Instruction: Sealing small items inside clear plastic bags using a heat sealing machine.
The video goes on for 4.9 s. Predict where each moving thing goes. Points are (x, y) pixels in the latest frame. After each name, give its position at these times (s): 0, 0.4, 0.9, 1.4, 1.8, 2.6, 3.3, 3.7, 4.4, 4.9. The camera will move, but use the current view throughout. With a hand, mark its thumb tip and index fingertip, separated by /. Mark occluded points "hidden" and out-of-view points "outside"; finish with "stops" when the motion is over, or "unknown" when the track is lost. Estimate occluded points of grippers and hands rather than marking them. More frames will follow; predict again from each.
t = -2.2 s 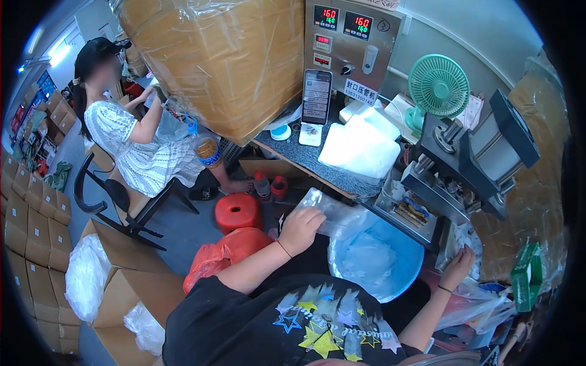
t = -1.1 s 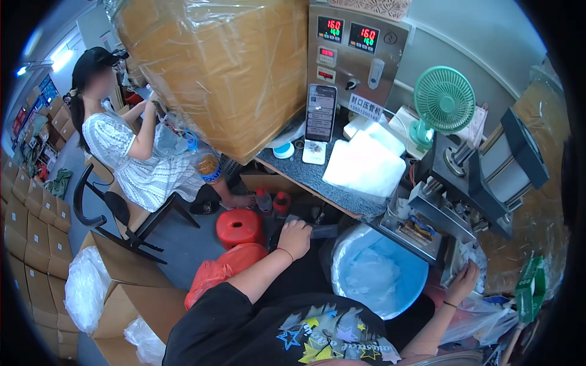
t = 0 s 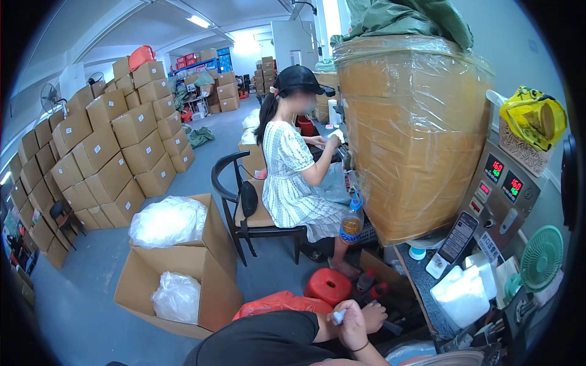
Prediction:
clear plastic pouch: (392, 327) (392, 327) (393, 327) (394, 327) (401, 336) outside outside outside outside outside
white plastic spout: (339, 317) (329, 314) (336, 313) (358, 342) (390, 362) outside outside outside hidden hidden
left hand: (382, 322)/(383, 319) (381, 323)/(382, 320) (382, 323)/(383, 321) (380, 321)/(382, 320) (387, 335)/(385, 336) outside outside outside outside (424, 335)/(441, 325)
right hand: (349, 308)/(338, 311) (340, 305)/(331, 309) (345, 303)/(337, 308) (369, 335)/(361, 337) outside outside outside outside unknown

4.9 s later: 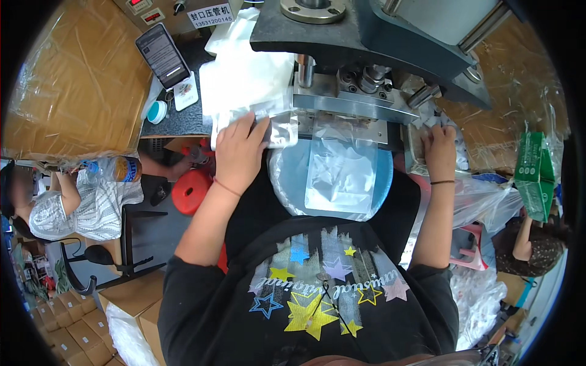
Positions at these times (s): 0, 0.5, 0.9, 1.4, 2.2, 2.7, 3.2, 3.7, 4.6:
clear plastic pouch: (261, 128) (261, 117) (252, 108) (341, 189) (361, 208) (342, 163) (334, 173) hidden hidden
white plastic spout: hidden hidden hidden (363, 156) (379, 172) hidden hidden hidden hidden
clear plastic pouch: hidden hidden hidden (251, 113) (251, 113) (251, 113) (307, 140) (349, 210) (345, 167)
white plastic spout: hidden hidden hidden hidden hidden hidden (402, 155) (370, 176) hidden
left hand: (263, 142)/(262, 117) (244, 136)/(249, 123) (222, 108)/(228, 104) (332, 194)/(331, 196) (351, 215)/(356, 212) (330, 151)/(327, 141) (282, 155)/(284, 153) (342, 211)/(349, 211) (265, 132)/(259, 107)
right hand: (427, 137)/(432, 130) (436, 134)/(434, 121) (452, 156)/(455, 144) (378, 161)/(378, 151) (400, 155)/(396, 146) (418, 134)/(415, 124) (410, 156)/(409, 148) (378, 172)/(373, 161) (429, 134)/(430, 127)

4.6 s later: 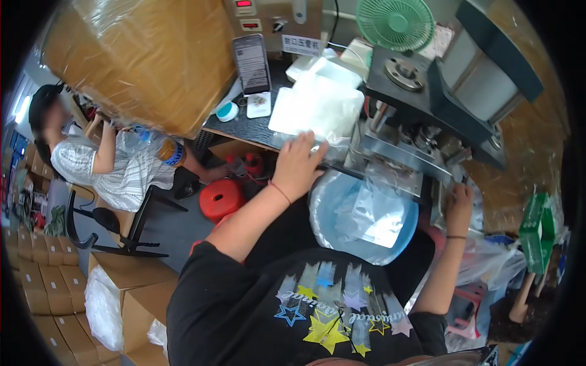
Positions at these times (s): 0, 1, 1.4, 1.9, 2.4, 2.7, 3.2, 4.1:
clear plastic pouch: (320, 142) (378, 233) (384, 246) (378, 206) (378, 205) hidden hidden hidden
clear plastic pouch: hidden hidden hidden hidden (329, 158) (376, 201) (381, 246) (379, 201)
white plastic spout: hidden hidden hidden hidden (460, 197) (417, 204) (411, 213) hidden
left hand: (319, 161)/(321, 139) (374, 234)/(375, 238) (376, 244)/(379, 246) (365, 178)/(365, 171) (317, 174)/(320, 170) (354, 204)/(354, 204) (377, 239)/(379, 248) (338, 145)/(331, 132)
right hand: (454, 195)/(456, 189) (417, 210)/(417, 204) (428, 205)/(427, 196) (445, 193)/(446, 180) (457, 201)/(461, 195) (421, 207)/(423, 204) (416, 207)/(415, 211) (447, 204)/(451, 195)

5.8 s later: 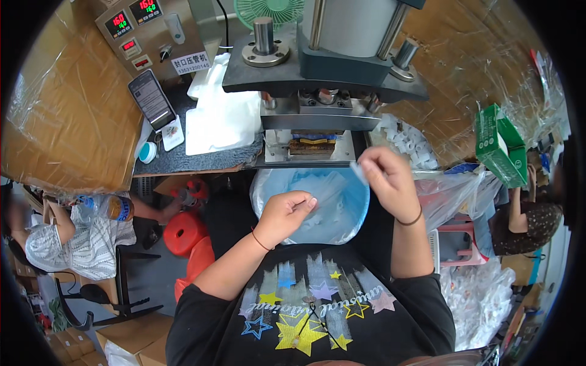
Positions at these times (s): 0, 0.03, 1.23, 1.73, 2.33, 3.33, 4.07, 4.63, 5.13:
clear plastic pouch: (325, 194) (331, 193) (314, 186) (314, 187) hidden hidden hidden hidden hidden
clear plastic pouch: hidden hidden hidden (231, 158) (331, 209) (316, 186) hidden hidden hidden
clear plastic pouch: hidden hidden hidden hidden hidden (237, 162) (329, 217) (308, 192) (308, 192)
white plastic spout: hidden hidden hidden hidden hidden (404, 146) (344, 175) hidden hidden
left hand: (314, 200)/(313, 208) (314, 200)/(313, 209) (307, 176)/(312, 172) (236, 166)/(236, 157) (322, 205)/(325, 213) (241, 167)/(238, 150) (325, 213)/(331, 214) (274, 146)/(259, 135) (261, 180)/(262, 175)
right hand: (358, 172)/(357, 171) (360, 165)/(359, 163) (392, 148)/(391, 138) (403, 144)/(402, 131) (342, 171)/(342, 169) (401, 144)/(403, 141) (347, 173)/(344, 172) (383, 148)/(384, 137) (365, 165)/(363, 153)

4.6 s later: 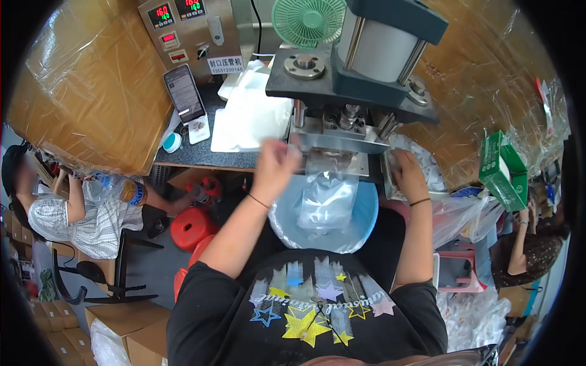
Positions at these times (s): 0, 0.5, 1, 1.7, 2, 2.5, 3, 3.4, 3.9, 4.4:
clear plastic pouch: hidden (297, 178) (343, 215) (334, 188) (321, 160) hidden hidden hidden (310, 225) (312, 222)
white plastic spout: hidden hidden (358, 184) (338, 155) hidden hidden hidden hidden hidden hidden
left hand: (297, 154)/(283, 142) (281, 183)/(282, 180) (336, 217)/(339, 222) (331, 197)/(336, 195) (305, 162)/(293, 149) (284, 203)/(274, 187) (287, 216)/(291, 208) (299, 252)/(303, 246) (286, 235)/(294, 226) (280, 243)/(277, 201)
right hand: (396, 169)/(398, 159) (379, 182)/(378, 171) (358, 179)/(361, 175) (410, 171)/(412, 161) (407, 174)/(413, 166) (413, 168)/(418, 161) (375, 208)/(375, 206) (345, 220)/(346, 216) (327, 228)/(327, 225) (350, 222)/(348, 221)

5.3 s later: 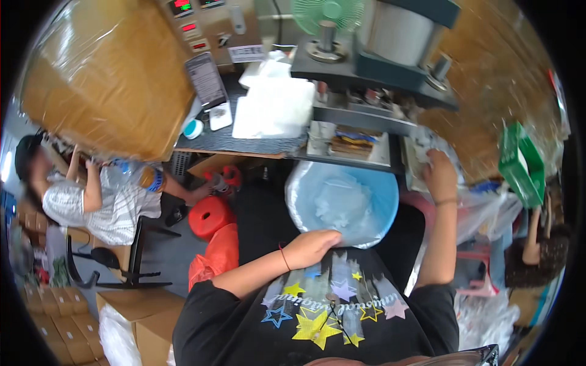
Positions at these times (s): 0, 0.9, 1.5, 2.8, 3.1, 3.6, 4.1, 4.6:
clear plastic pouch: (337, 249) (350, 219) (363, 206) (348, 190) (348, 190) hidden hidden hidden
white plastic spout: hidden (379, 174) (382, 169) hidden (357, 141) hidden hidden hidden
clear plastic pouch: hidden hidden hidden (282, 156) (339, 187) (358, 209) (348, 185) hidden
left hand: (336, 240)/(337, 241) (353, 217)/(356, 225) (359, 211)/(359, 219) (279, 163)/(279, 150) (321, 189)/(321, 190) (353, 212)/(359, 210) (314, 144)/(299, 127) (308, 179)/(305, 181)
right hand: (430, 164)/(430, 155) (378, 176)/(378, 173) (383, 171)/(385, 164) (433, 159)/(434, 153) (371, 174)/(372, 167) (406, 158)/(403, 148) (419, 161)/(418, 149) (387, 176)/(383, 171)

